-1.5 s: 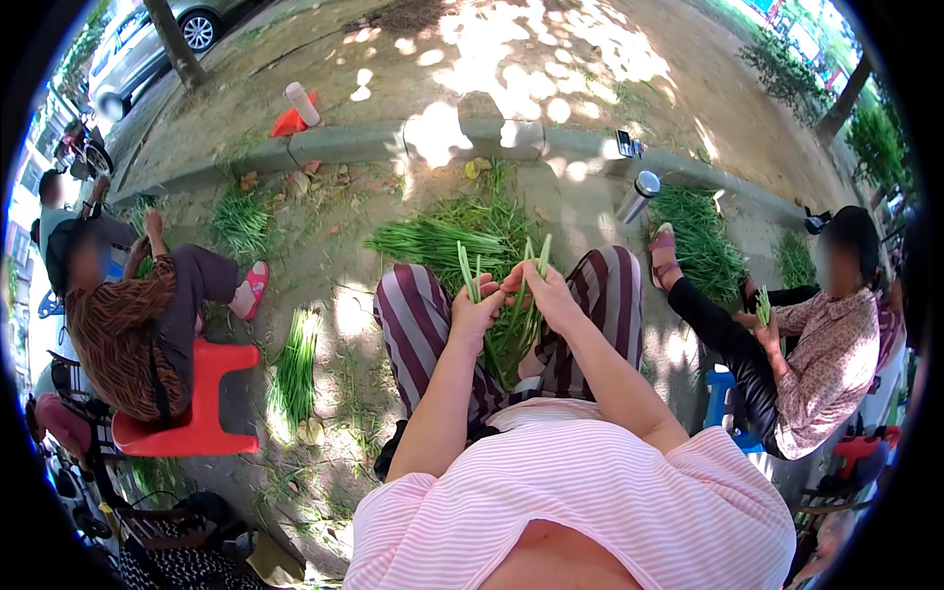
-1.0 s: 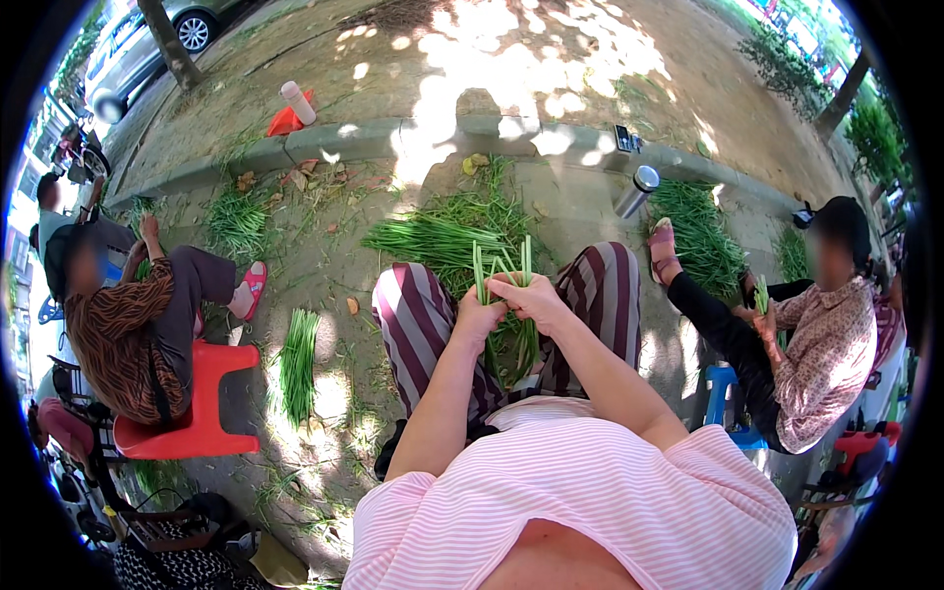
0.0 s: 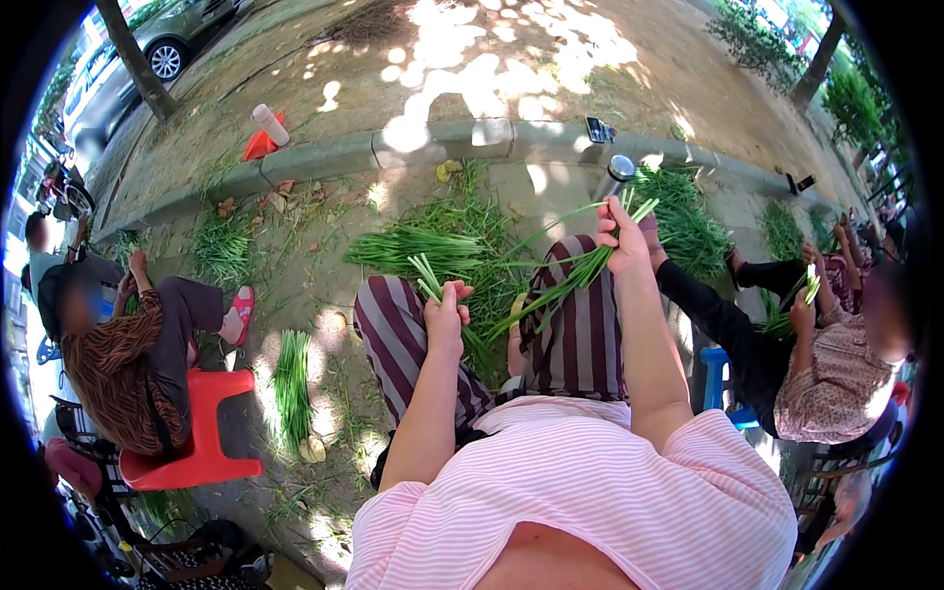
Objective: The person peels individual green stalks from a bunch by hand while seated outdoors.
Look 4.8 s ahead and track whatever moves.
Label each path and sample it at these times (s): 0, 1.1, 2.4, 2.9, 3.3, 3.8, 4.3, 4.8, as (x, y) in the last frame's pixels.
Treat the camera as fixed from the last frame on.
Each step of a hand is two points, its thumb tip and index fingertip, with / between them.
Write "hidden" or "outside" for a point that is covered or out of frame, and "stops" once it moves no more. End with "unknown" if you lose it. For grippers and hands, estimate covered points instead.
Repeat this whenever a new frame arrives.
small bunch of green stalks: (447, 310) (447, 299) (437, 299) (438, 301) (439, 297) (461, 292) (459, 293) (474, 291)
large bunch of green stalks: (593, 263) (575, 281) (610, 280) (613, 277) (607, 274) (593, 272) (583, 273) (554, 274)
left hand: (449, 283)/(461, 284) (462, 274)/(464, 266) (443, 266)/(449, 262) (451, 270)/(449, 272) (455, 271)/(456, 269) (477, 275)/(480, 264) (476, 276)/(476, 262) (496, 280)/(497, 267)
right hand: (615, 198)/(608, 202) (561, 231)/(553, 232) (617, 221)/(610, 223) (623, 219)/(614, 219) (610, 221)/(602, 219) (588, 219)/(581, 221) (575, 216)/(568, 220) (538, 220)/(532, 226)

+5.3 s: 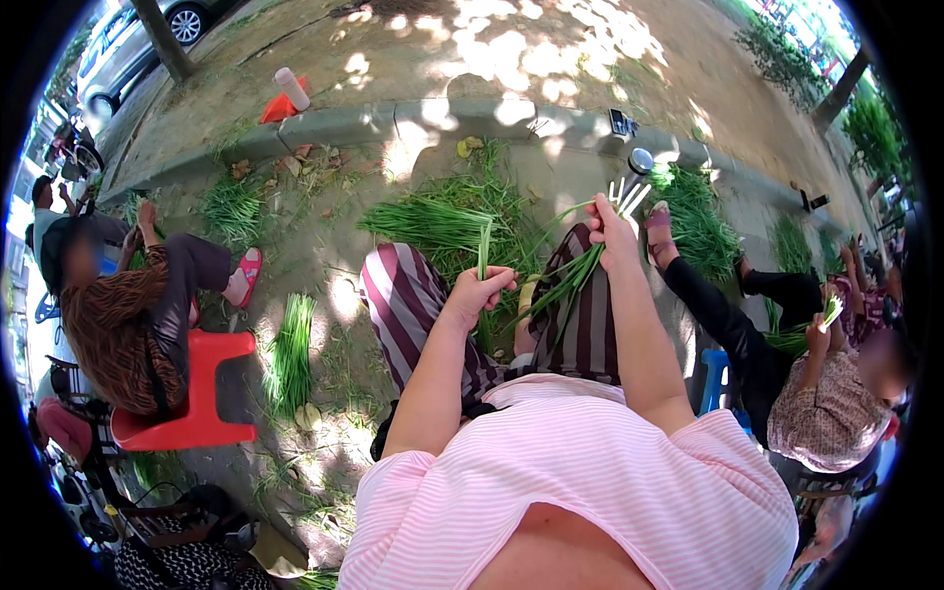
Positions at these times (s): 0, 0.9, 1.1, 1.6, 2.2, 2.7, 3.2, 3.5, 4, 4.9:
small bunch of green stalks: (482, 277) (484, 282) (480, 280) (469, 280) (455, 284) (453, 280) (466, 273) (471, 271) (478, 275) (454, 274)
large bunch of green stalks: (592, 257) (602, 259) (604, 259) (606, 257) (601, 256) (605, 255) (562, 269) (522, 267) (512, 276) (595, 233)
left hand: (511, 272)/(514, 275) (511, 287)/(509, 287) (508, 285)/(505, 285) (495, 276)/(493, 274) (474, 259)/(474, 260) (469, 259)/(470, 257) (489, 260)/(489, 251) (493, 265)/(493, 259) (498, 273)/(497, 270) (456, 252)/(468, 257)
right hand: (599, 196)/(597, 203) (626, 199)/(621, 204) (627, 200)/(622, 204) (627, 199)/(622, 204) (621, 201)/(617, 204) (635, 202)/(626, 206) (541, 231)/(533, 245) (511, 233)/(499, 250) (484, 248)/(486, 251) (627, 174)/(619, 174)

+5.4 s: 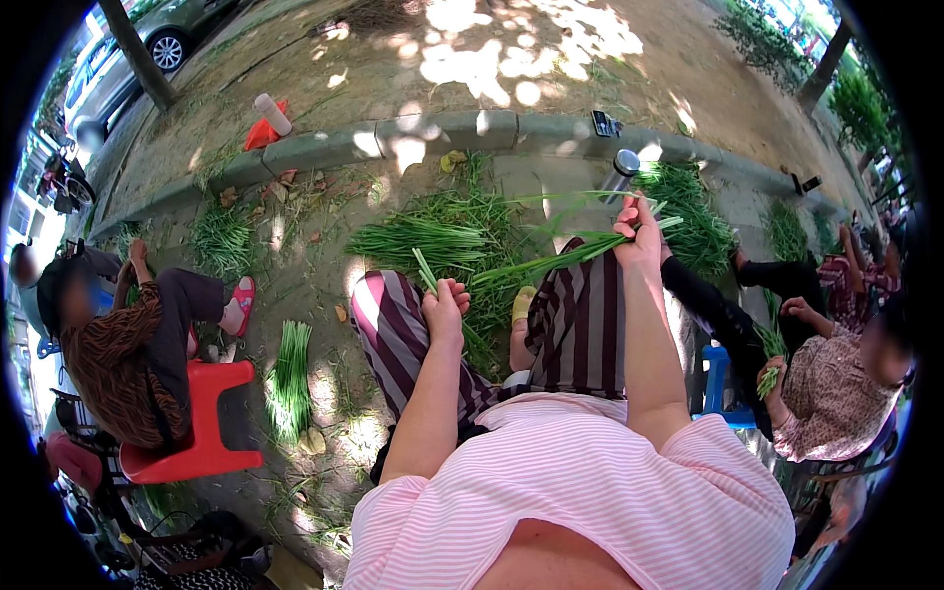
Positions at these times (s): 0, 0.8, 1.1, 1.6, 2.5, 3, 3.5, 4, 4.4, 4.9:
small bunch of green stalks: (441, 299) (448, 294) (451, 293) (447, 293) (428, 284) (386, 282) (385, 287) (400, 289) (457, 274) (468, 280)
large bunch of green stalks: (597, 246) (583, 259) (573, 267) (530, 304) (600, 285) (590, 264) (592, 264) (590, 261) (580, 265) (582, 262)
left hand: (441, 279)/(453, 282) (466, 276)/(467, 275) (470, 272)/(473, 268) (459, 268)/(467, 267) (435, 253)/(440, 245) (385, 244)/(395, 241) (381, 253)/(391, 246) (410, 257)/(410, 254) (474, 248)/(470, 241) (492, 263)/(498, 264)
right hand: (644, 196)/(637, 192) (596, 204)/(593, 206) (581, 212)/(576, 212) (518, 273)/(512, 266) (616, 227)/(606, 232) (609, 200)/(599, 207) (614, 204)/(603, 209) (611, 204)/(601, 208) (594, 202)/(585, 208) (591, 202)/(582, 208)

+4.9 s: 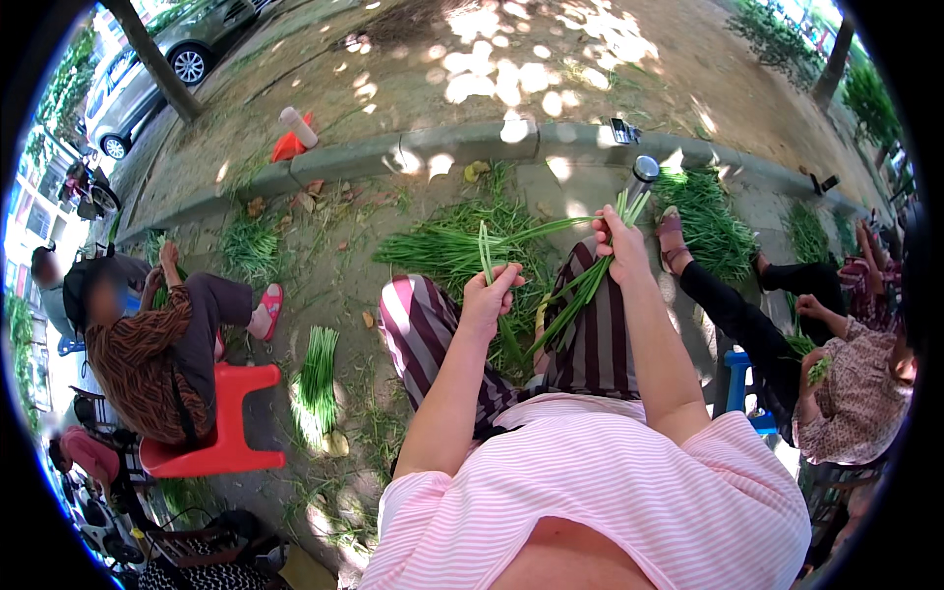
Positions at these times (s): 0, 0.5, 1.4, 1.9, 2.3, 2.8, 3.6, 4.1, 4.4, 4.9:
small bunch of green stalks: (490, 285) (471, 293) (464, 295) (460, 301) (458, 299) (455, 297) (465, 297) (466, 297) (459, 298) (456, 302)
large bunch of green stalks: (600, 267) (602, 270) (603, 274) (607, 271) (611, 268) (614, 270) stops
left hand: (513, 269)/(518, 269) (490, 280)/(494, 278) (486, 280)/(484, 280) (472, 276)/(473, 279) (467, 273)/(472, 276) (462, 273)/(459, 268) (489, 279)/(490, 278) (487, 286)/(485, 286) (480, 280)/(479, 282) (461, 272)/(464, 275)
right hand: (608, 208)/(600, 214) (610, 209)/(602, 217) (607, 211)/(599, 220) (625, 209)/(617, 213) (639, 210)/(627, 215) (639, 209)/(628, 216) (649, 211)/(640, 218) (655, 213)/(646, 220) (655, 213)/(646, 221) (645, 212)/(638, 221)

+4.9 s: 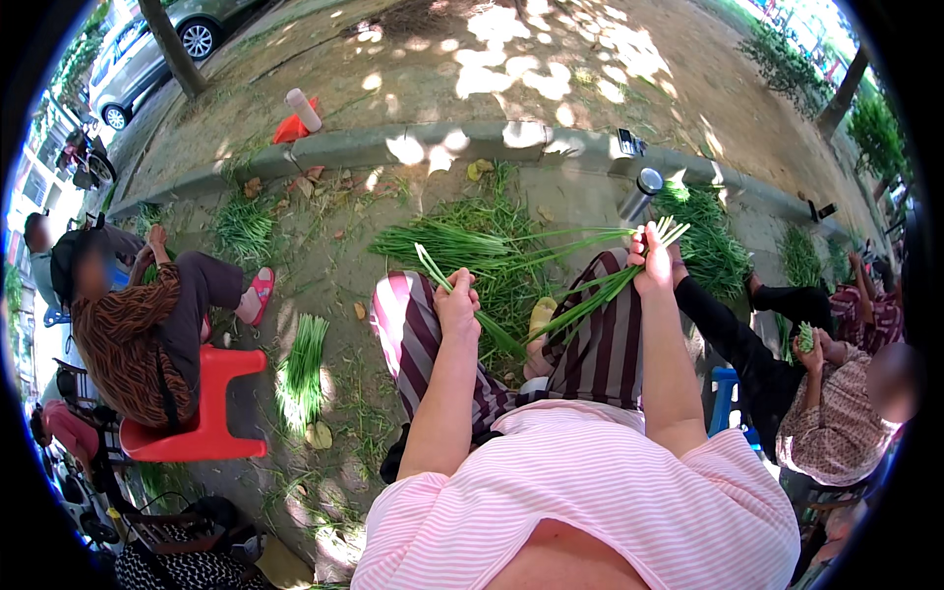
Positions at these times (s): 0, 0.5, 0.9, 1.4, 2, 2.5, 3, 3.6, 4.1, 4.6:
small bunch of green stalks: (456, 298) (457, 295) (455, 293) (472, 293) (483, 299) (473, 296) (459, 299) (471, 293) (480, 295) (465, 295)
left hand: (463, 269)/(466, 272) (465, 271)/(465, 265) (459, 262)/(463, 261) (495, 276)/(497, 279) (506, 296)/(504, 297) (497, 285)/(496, 286) (476, 278)/(477, 280) (478, 287)/(474, 265) (497, 288)/(500, 285) (486, 282)/(486, 285)

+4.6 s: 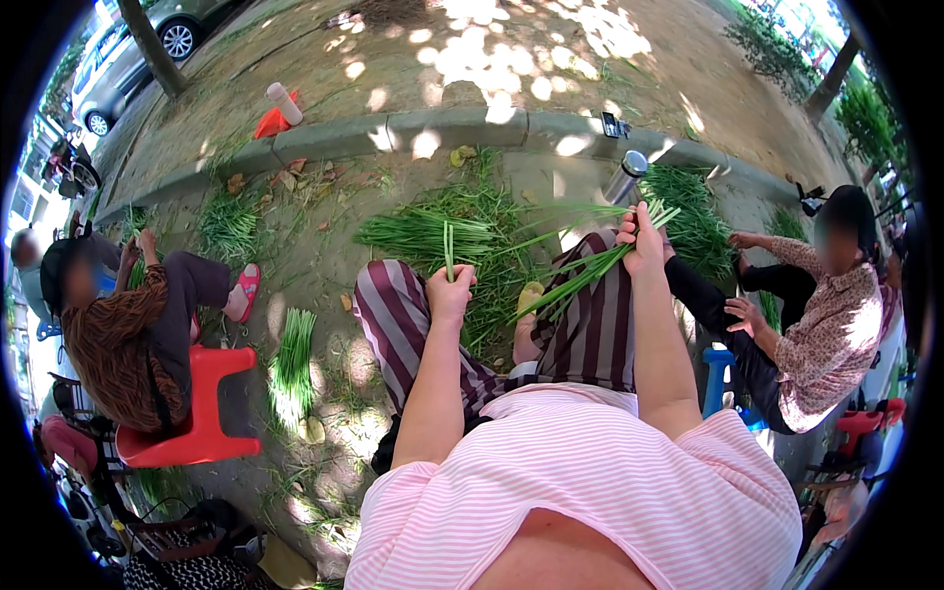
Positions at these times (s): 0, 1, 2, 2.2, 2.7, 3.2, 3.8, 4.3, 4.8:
small bunch of green stalks: (450, 280) (443, 280) (469, 279) (472, 279) (475, 280) (442, 281) (445, 281) (448, 280) (439, 280)
large bunch of green stalks: (608, 258) (607, 254) (510, 272) (509, 276) (518, 279) (572, 258) (589, 254) (582, 269) (582, 269)
left hand: (471, 267)/(471, 270) (457, 257)/(462, 260) (490, 267)/(492, 263) (494, 272)/(496, 267) (497, 271)/(502, 271) (444, 259)/(455, 257) (451, 252)/(461, 252) (458, 252)/(465, 249) (446, 250)/(449, 241)
right hand: (643, 203)/(632, 209) (644, 202)/(630, 208) (496, 230)/(492, 246) (482, 245)/(484, 250) (495, 244)/(494, 252) (583, 191)/(575, 196) (618, 199)/(602, 193) (593, 207)/(579, 211) (585, 215)/(574, 216)

